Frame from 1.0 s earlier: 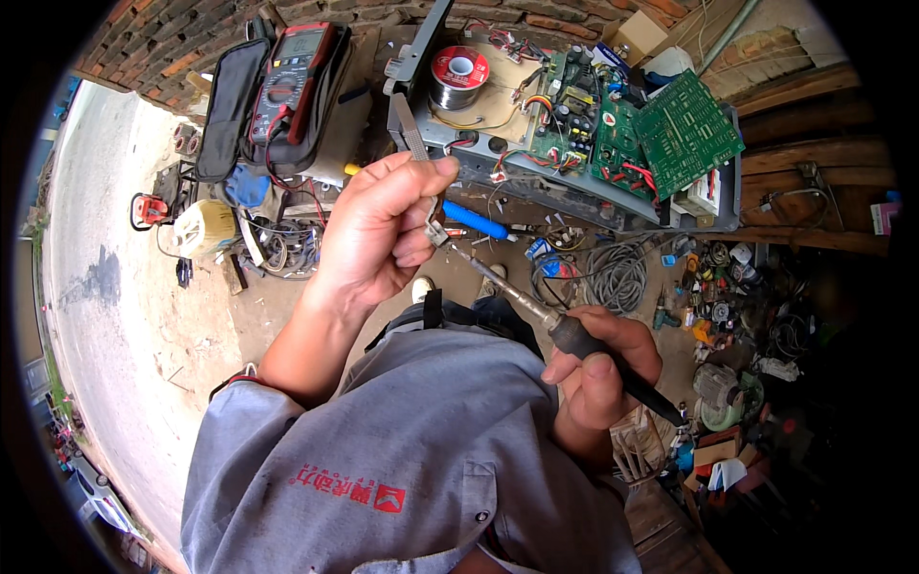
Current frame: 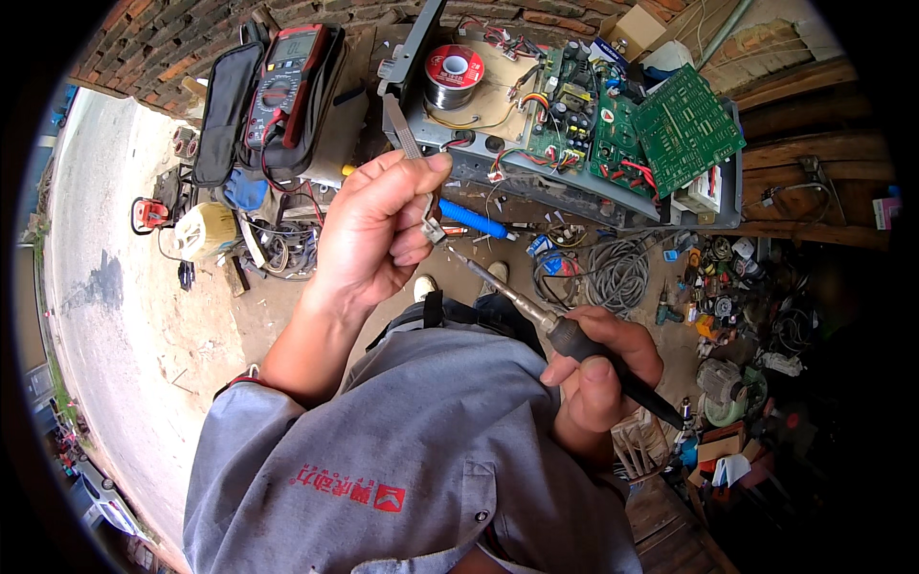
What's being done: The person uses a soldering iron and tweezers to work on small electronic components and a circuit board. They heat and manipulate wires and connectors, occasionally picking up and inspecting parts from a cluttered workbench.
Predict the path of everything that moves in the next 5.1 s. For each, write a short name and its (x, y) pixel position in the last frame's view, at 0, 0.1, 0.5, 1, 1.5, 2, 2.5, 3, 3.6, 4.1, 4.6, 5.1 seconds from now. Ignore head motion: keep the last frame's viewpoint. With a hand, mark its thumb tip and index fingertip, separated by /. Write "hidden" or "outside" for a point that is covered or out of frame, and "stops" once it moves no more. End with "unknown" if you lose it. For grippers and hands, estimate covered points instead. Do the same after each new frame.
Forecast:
black-handled soldering iron: (564, 334) (564, 334) (562, 334) (563, 335) (560, 342) (564, 343) (563, 344) (559, 349) (562, 347) (573, 336) (594, 333) (621, 327)
metal tweezers: (411, 146) (410, 147) (410, 147) (410, 148) (410, 148) (408, 148) (411, 151) (406, 150) (399, 149) (391, 181) (404, 183) (413, 172)
small metal connector: (434, 231) (433, 231) (433, 232) (433, 231) (432, 231) (437, 231) (441, 234) (433, 231) (404, 211) (413, 236) hidden hidden
right hand: (585, 371)/(590, 317) (586, 368)/(589, 317) (585, 370)/(586, 316) (585, 373)/(588, 319) (581, 374)/(584, 326) (583, 379)/(589, 327) (584, 377)/(590, 328) (578, 381)/(585, 331) (579, 388)/(587, 333) (594, 371)/(594, 326) (617, 354)/(606, 320) (641, 346)/(631, 315)

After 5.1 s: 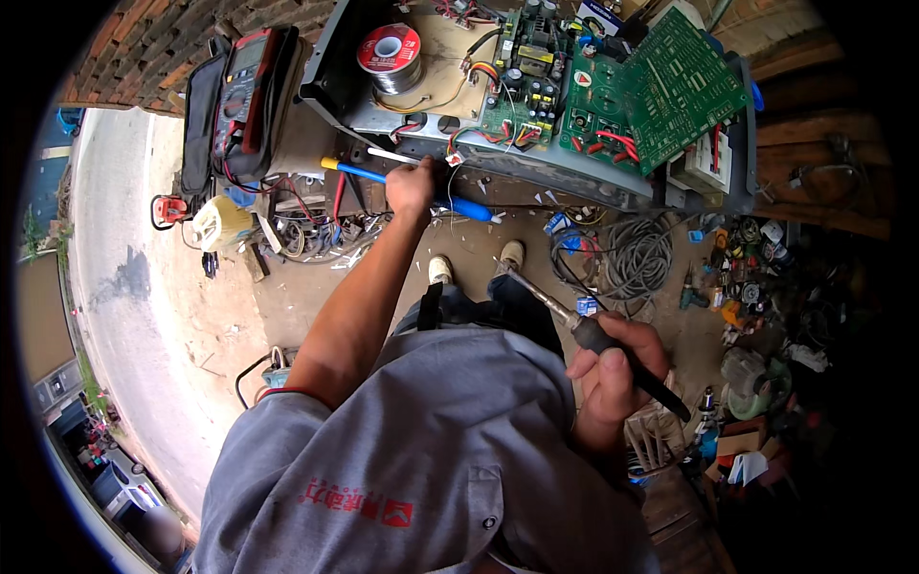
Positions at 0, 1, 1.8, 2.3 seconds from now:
left hand: (429, 159)/(427, 179) (433, 169)/(424, 176) (457, 197)/(458, 187) (458, 197)/(458, 186)

